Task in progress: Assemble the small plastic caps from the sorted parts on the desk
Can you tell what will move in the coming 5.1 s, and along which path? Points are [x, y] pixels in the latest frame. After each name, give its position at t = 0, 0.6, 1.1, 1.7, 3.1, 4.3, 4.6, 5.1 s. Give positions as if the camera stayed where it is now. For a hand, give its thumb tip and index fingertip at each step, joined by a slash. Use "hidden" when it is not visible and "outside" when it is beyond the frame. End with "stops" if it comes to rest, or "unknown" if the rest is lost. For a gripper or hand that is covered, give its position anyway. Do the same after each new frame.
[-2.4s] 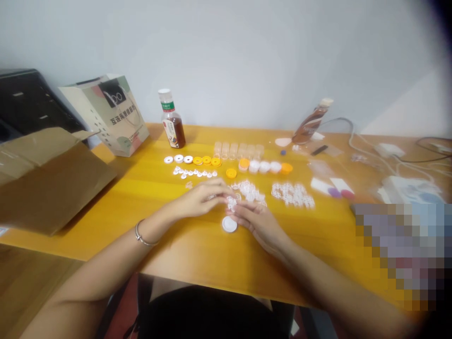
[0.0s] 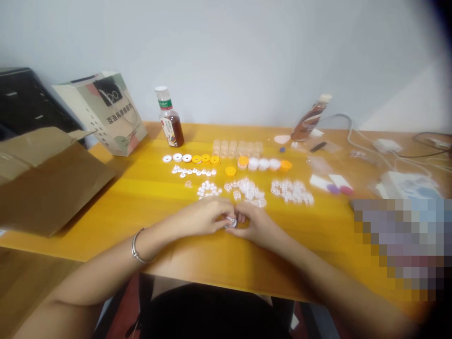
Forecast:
white round cap: [231, 220] [230, 215] [232, 207] [235, 204] [233, 215] [229, 223] [231, 220] [232, 217]
teal round lid: hidden hidden hidden hidden [232, 222] [228, 230] [230, 226] [230, 225]
white lens basket holder: [229, 217] [228, 211] [231, 204] [234, 199] [232, 207] [227, 216] [230, 213] [229, 210]
clear plastic cup: [216, 148] [216, 148] [216, 148] [228, 163] [232, 204] [227, 213] [229, 210] [229, 208]
left hand: [231, 222]/[232, 224] [232, 216]/[234, 215] [218, 151]/[213, 146] [224, 158]/[223, 153] [231, 205]/[240, 194] [223, 219]/[239, 212] [225, 208]/[232, 205] [223, 213]/[237, 198]
right hand: [230, 227]/[238, 225] [226, 224]/[230, 220] [228, 216]/[228, 204] [232, 213]/[228, 198] [234, 216]/[235, 224] [229, 223]/[230, 230] [230, 222]/[227, 227] [229, 222]/[228, 225]

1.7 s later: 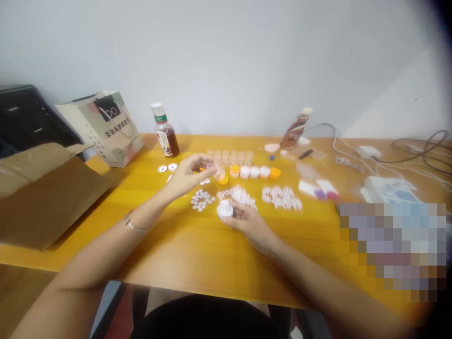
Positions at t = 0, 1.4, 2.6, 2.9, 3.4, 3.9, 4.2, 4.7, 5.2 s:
white round cap: [225, 211] [222, 222] [219, 230] [221, 227] [222, 224] stops
teal round lid: hidden [223, 229] [219, 237] [220, 233] [221, 232] stops
white lens basket holder: [225, 206] [222, 215] [218, 223] [220, 220] [220, 218] [222, 217] [222, 215] [220, 218] [222, 215]
clear plastic cup: [218, 172] [222, 212] [217, 221] [220, 218] [219, 215] [221, 214] [221, 212] [219, 216] [222, 213]
left hand: [214, 168]/[213, 163] [221, 213]/[229, 202] [213, 226]/[228, 219] [215, 215]/[223, 212] [213, 220]/[227, 206] [216, 215]/[223, 203] [215, 224]/[230, 198] [212, 220]/[226, 209] [220, 218]/[222, 215]
right hand: [222, 220]/[220, 206] [224, 223]/[225, 231] [220, 230]/[221, 237] [220, 229]/[219, 234] [220, 229]/[219, 232] [221, 229]/[221, 232] stops

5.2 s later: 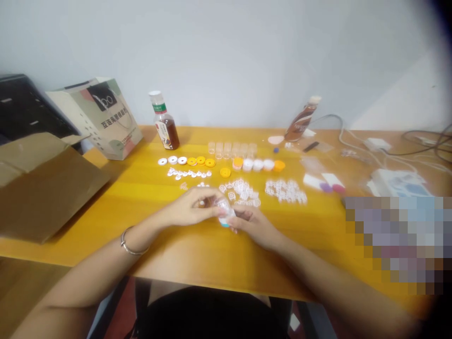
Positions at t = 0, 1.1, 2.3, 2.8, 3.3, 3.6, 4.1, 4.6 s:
white round cap: [227, 217] [232, 195] [226, 205] [227, 202] [229, 202] [230, 200] [228, 200] [213, 204]
teal round lid: [226, 224] [236, 200] [231, 204] [231, 201] [232, 202] [235, 199] [232, 201] [229, 201]
white lens basket holder: [225, 209] [228, 191] [219, 204] [220, 202] [221, 202] [223, 197] [214, 199] [205, 201]
clear plastic cup: [225, 206] [225, 189] [217, 204] [217, 202] [218, 201] [220, 197] [220, 197] [204, 200]
left hand: [223, 212]/[225, 209] [233, 202]/[231, 200] unknown
right hand: [225, 221]/[227, 226] [239, 190]/[227, 199] [222, 209]/[225, 205] [223, 208]/[223, 203] [225, 207]/[224, 204] [229, 204]/[227, 204] [231, 202]/[227, 199] [232, 201]/[225, 197]

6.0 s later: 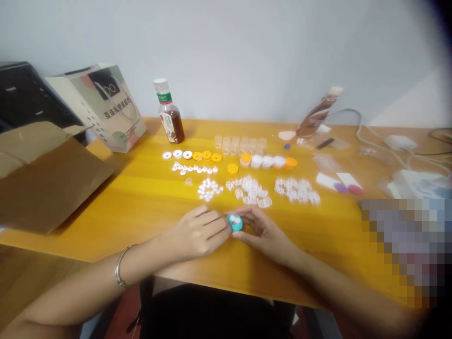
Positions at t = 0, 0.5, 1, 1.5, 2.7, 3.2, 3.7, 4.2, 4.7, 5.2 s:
teal round lid: [234, 222] [239, 223] [238, 225] [238, 226] [238, 227] [237, 227] [237, 229] [240, 221] [236, 217] [240, 215]
white lens basket holder: hidden hidden hidden hidden hidden hidden hidden hidden [207, 214] [217, 218]
clear plastic cup: hidden hidden hidden hidden hidden hidden hidden hidden [206, 212] [215, 217]
left hand: [225, 232]/[228, 231] [232, 233]/[230, 231] [229, 235]/[232, 232] [237, 223]/[234, 224] [230, 230]/[228, 231] [232, 231]/[232, 230] [239, 224]/[234, 226] [240, 217]/[237, 216] [210, 219]/[217, 212] [219, 224]/[223, 218]
right hand: [236, 234]/[234, 216] [240, 235]/[236, 216] [242, 231]/[235, 222] [241, 231]/[236, 221] [242, 233]/[239, 233] [241, 234]/[238, 232] [241, 234]/[238, 230] [241, 228]/[244, 219] [239, 226]/[242, 217] [243, 222]/[244, 215]

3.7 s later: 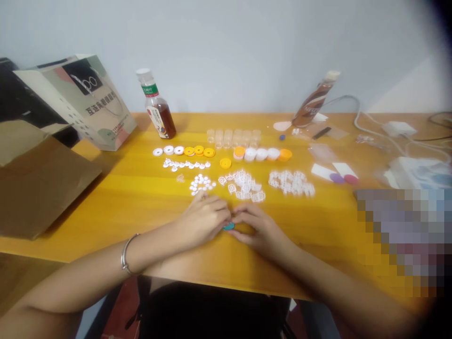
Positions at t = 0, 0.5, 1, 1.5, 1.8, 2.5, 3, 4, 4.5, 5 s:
white round cap: hidden hidden [202, 214] [211, 214] [210, 217] [221, 212] [222, 196] [228, 193] stops
teal round lid: [229, 225] [230, 217] [227, 213] [231, 210] [230, 217] [228, 219] stops
white lens basket holder: hidden hidden [198, 210] [208, 213] [209, 215] [215, 207] [216, 197] [221, 193] stops
clear plastic cup: hidden hidden [196, 209] [206, 213] [209, 215] [212, 207] [211, 198] [217, 194] stops
left hand: [230, 219]/[227, 222] [230, 213]/[229, 212] [200, 216]/[208, 208] [210, 220]/[215, 214] [215, 226]/[214, 216] [217, 221]/[225, 203] [224, 201]/[210, 197] [221, 182]/[221, 195] [223, 201]/[228, 182] [223, 201]/[226, 182]
right hand: [233, 230]/[230, 226] [232, 224]/[235, 214] [230, 221]/[234, 213] [234, 218]/[236, 210] [232, 224]/[232, 219] [224, 223]/[216, 205] [223, 201]/[226, 196] [226, 200]/[232, 188] [230, 196]/[233, 187] [229, 198]/[232, 188]

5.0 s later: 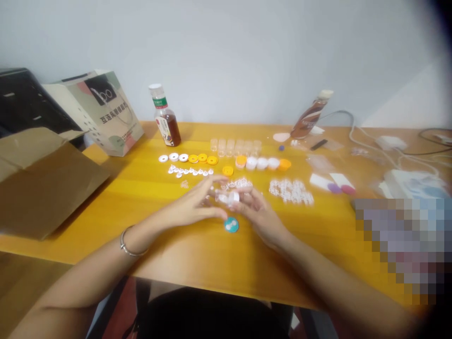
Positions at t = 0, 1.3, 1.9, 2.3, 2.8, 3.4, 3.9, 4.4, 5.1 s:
white round cap: [234, 198] [236, 196] [230, 201] [229, 224] [237, 218] [218, 232] [219, 233] [223, 239] [223, 239]
teal round lid: [232, 225] [232, 225] [232, 225] [232, 225] [232, 225] [236, 224] [241, 219] [242, 220] [240, 212]
white lens basket holder: [226, 198] [224, 211] [224, 211] [224, 211] [224, 211] [224, 211] [224, 211] hidden hidden
clear plastic cup: [223, 198] [214, 201] hidden hidden hidden hidden hidden hidden hidden
small white gear: [229, 227] [229, 227] [229, 227] [230, 227] [231, 227] [233, 228] [238, 221] [239, 217] [241, 211]
left hand: [228, 207]/[229, 188] [216, 208]/[212, 204] [231, 211]/[239, 192] [231, 234]/[235, 223] [236, 225]/[245, 210] [217, 238]/[224, 235] [220, 237]/[227, 232] [229, 228]/[237, 219] [227, 225]/[234, 220]
right hand: [233, 204]/[236, 194] [238, 198]/[238, 188] [238, 200]/[234, 190] [236, 239]/[234, 216] [236, 233]/[234, 222] [237, 226]/[234, 227] [242, 219]/[240, 221] [242, 219]/[241, 219] [244, 219]/[244, 204]

